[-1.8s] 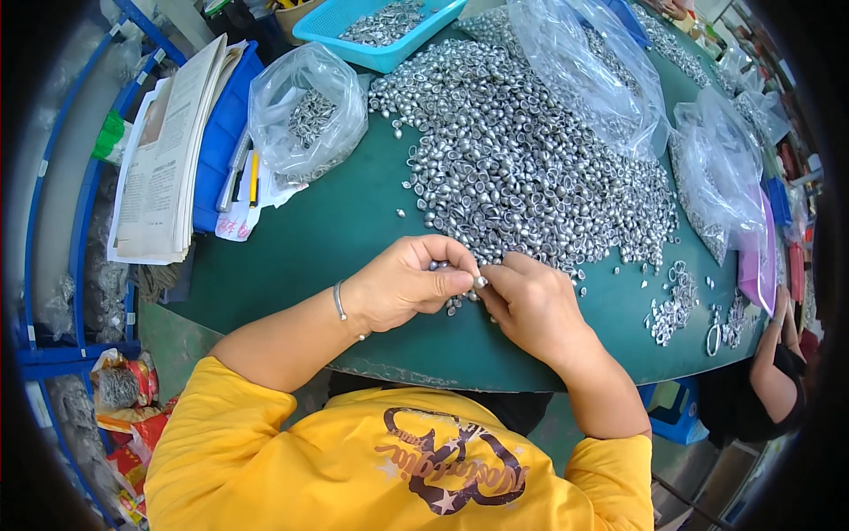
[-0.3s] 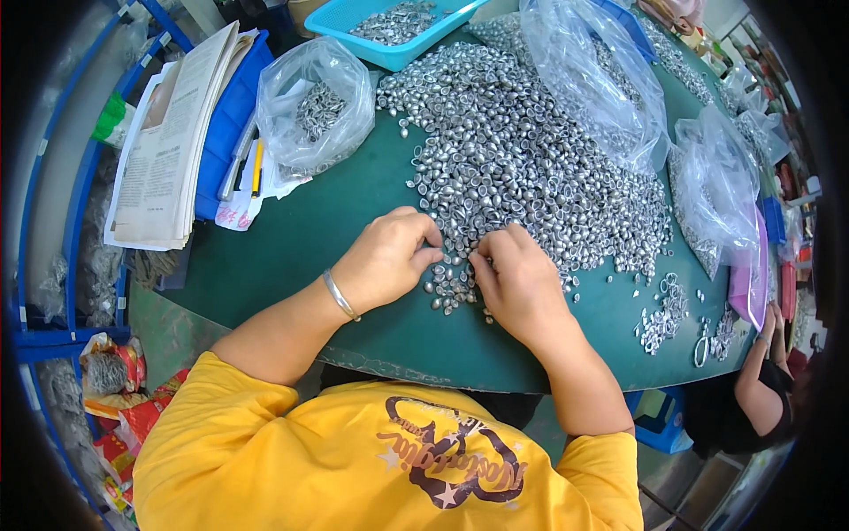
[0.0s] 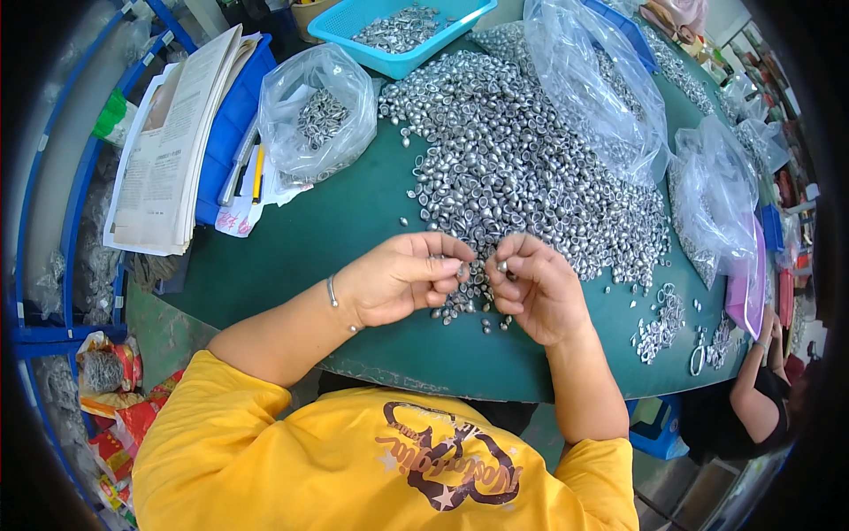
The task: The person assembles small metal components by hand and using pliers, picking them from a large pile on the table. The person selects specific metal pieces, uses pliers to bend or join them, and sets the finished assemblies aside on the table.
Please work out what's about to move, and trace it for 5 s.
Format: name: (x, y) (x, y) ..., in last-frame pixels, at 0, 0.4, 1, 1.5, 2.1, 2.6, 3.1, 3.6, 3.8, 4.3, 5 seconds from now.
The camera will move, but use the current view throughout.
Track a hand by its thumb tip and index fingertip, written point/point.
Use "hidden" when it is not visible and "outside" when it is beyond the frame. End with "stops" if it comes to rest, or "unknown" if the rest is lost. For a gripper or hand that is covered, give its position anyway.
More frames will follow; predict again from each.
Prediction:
handful of small silver metal caps: hidden hidden hidden hidden hidden hidden hidden (396, 232) (409, 264) (409, 259) (408, 267)
left hand: (457, 262)/(470, 258) (451, 252)/(457, 267) (440, 280)/(434, 269) (455, 264)/(463, 263) (432, 250)/(445, 243) (447, 289)/(453, 277) (446, 246)/(454, 250) (427, 250)/(424, 245) (425, 280)/(424, 270) (431, 251)/(442, 248) (421, 237)/(437, 238)
right hand: (512, 259)/(505, 254) (518, 249)/(501, 262) (476, 313)/(487, 303) (518, 255)/(502, 259) (491, 275)/(486, 273) (507, 274)/(500, 276) (510, 264)/(503, 262) (476, 261)/(474, 257) (473, 260)/(472, 255) (499, 250)/(493, 246) (465, 270)/(468, 260)

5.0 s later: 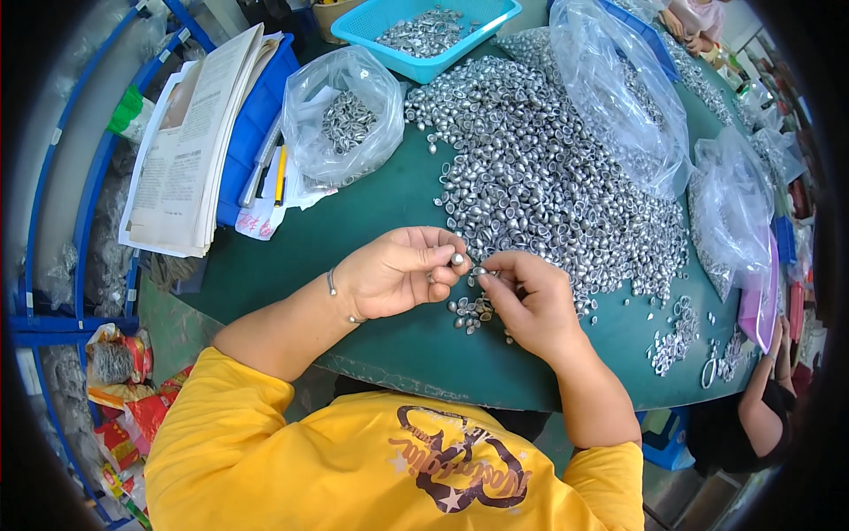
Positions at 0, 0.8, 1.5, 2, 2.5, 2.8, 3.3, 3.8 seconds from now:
handful of small silver metal caps: (432, 276) (436, 272) (439, 268) (435, 273) (407, 250) (415, 253) (428, 260) (440, 266)
small silver metal cap: (456, 259) (430, 88) hidden hidden hidden hidden hidden hidden
small silver metal cap: (480, 271) (519, 240) (485, 271) (482, 278) hidden hidden hidden hidden
left hand: (446, 246)/(462, 248) (435, 57)/(447, 56) (472, 272)/(479, 270) (466, 274)/(473, 279) (430, 225)/(432, 230) (456, 278)/(457, 269) (446, 307)/(452, 293) (465, 280)/(470, 270)
right hand: (488, 280)/(491, 270) (519, 251)/(519, 236) (489, 279)/(491, 266) (486, 286)/(483, 274) (490, 282)/(490, 274) (505, 277)/(504, 270) (512, 298)/(509, 296) (510, 273)/(503, 278)

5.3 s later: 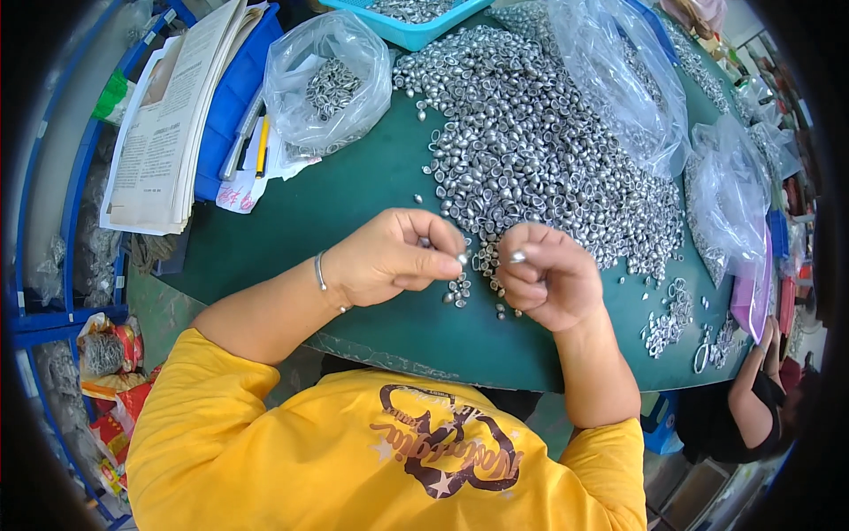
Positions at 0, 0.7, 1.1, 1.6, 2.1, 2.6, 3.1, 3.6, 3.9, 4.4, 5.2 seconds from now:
handful of small silver metal caps: (423, 243) (417, 251) (414, 255) (410, 248) (409, 253) (409, 253) (407, 254) (469, 345) (469, 326) stops
small silver metal cap: hidden (503, 257) (583, 253) hidden hidden hidden hidden hidden hidden hidden hidden
left hand: (454, 265)/(453, 257) (440, 209)/(451, 226) (447, 214)/(454, 227) (437, 214)/(447, 233) (440, 220)/(452, 238) (441, 221)/(452, 238) (441, 222)/(452, 238) (493, 284)/(506, 327) (495, 292)/(503, 318) (496, 299)/(500, 323) (488, 297)/(491, 321)
right hand: (530, 244)/(518, 247) (507, 246)/(496, 249) (584, 237)/(572, 240) (573, 300)/(577, 291) (561, 292)/(561, 287) (590, 300)/(583, 291) (533, 294)/(538, 287) (523, 319)/(526, 309) (545, 289)/(550, 276) (557, 294)/(560, 275) (598, 300)/(606, 293)

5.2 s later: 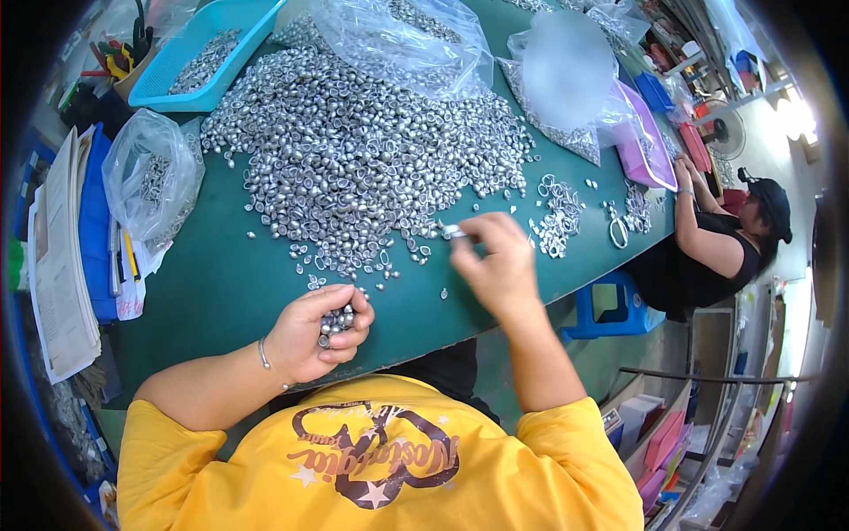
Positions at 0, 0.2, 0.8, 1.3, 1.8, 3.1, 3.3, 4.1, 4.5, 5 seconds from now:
small silver metal piece: (452, 232) (520, 234) (483, 205) (495, 221) hidden hidden hidden hidden hidden hidden
left hand: (345, 288)/(356, 308) (351, 288)/(362, 307) (352, 292)/(363, 313) (356, 294)/(367, 314) (361, 290)/(374, 299) (392, 246)/(402, 234) (371, 268)/(380, 258) (399, 286)/(399, 274) (385, 255)/(386, 250) (378, 248)/(380, 244)
right hand: (462, 239)/(466, 229) (524, 242)/(527, 233) (488, 213)/(495, 202) (498, 227)/(511, 206) (278, 66)/(272, 63) (453, 234)/(453, 222) (448, 228)/(447, 219) (451, 268)/(444, 257) (436, 257)/(435, 248) (464, 251)/(460, 238)

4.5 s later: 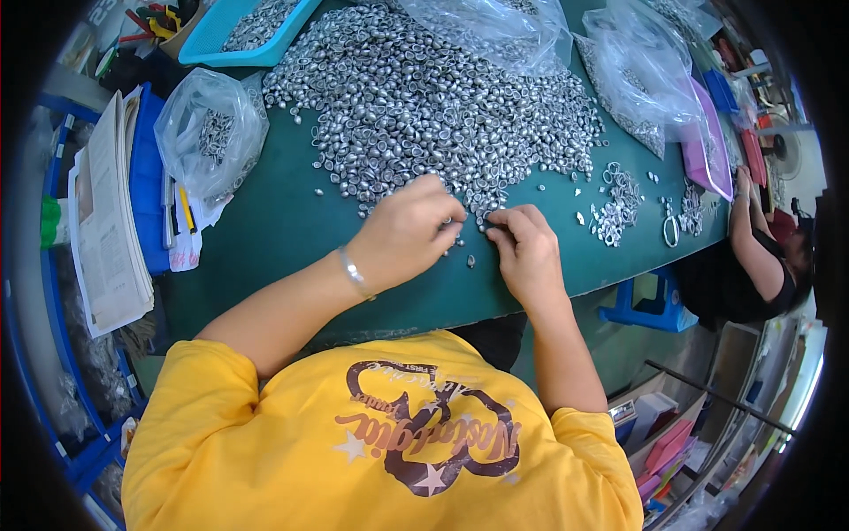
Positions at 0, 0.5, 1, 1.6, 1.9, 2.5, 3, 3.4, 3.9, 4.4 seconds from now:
left hand: (451, 223)/(452, 218) (446, 217)/(448, 212) (453, 210)/(454, 206) (420, 172)/(424, 177) (472, 216)/(466, 209) (459, 186)/(452, 183) (451, 177)/(447, 172) (441, 169)/(448, 159) (366, 171)/(353, 144) (372, 191)/(358, 154)
right hand: (498, 228)/(497, 219) (526, 227)/(524, 213) (499, 222)/(499, 223) (510, 215)/(510, 214) (501, 208)/(503, 205) (491, 190)/(489, 170) (461, 171)/(455, 170) (448, 181)/(434, 162) (445, 139)/(458, 159) (447, 146)/(426, 135)

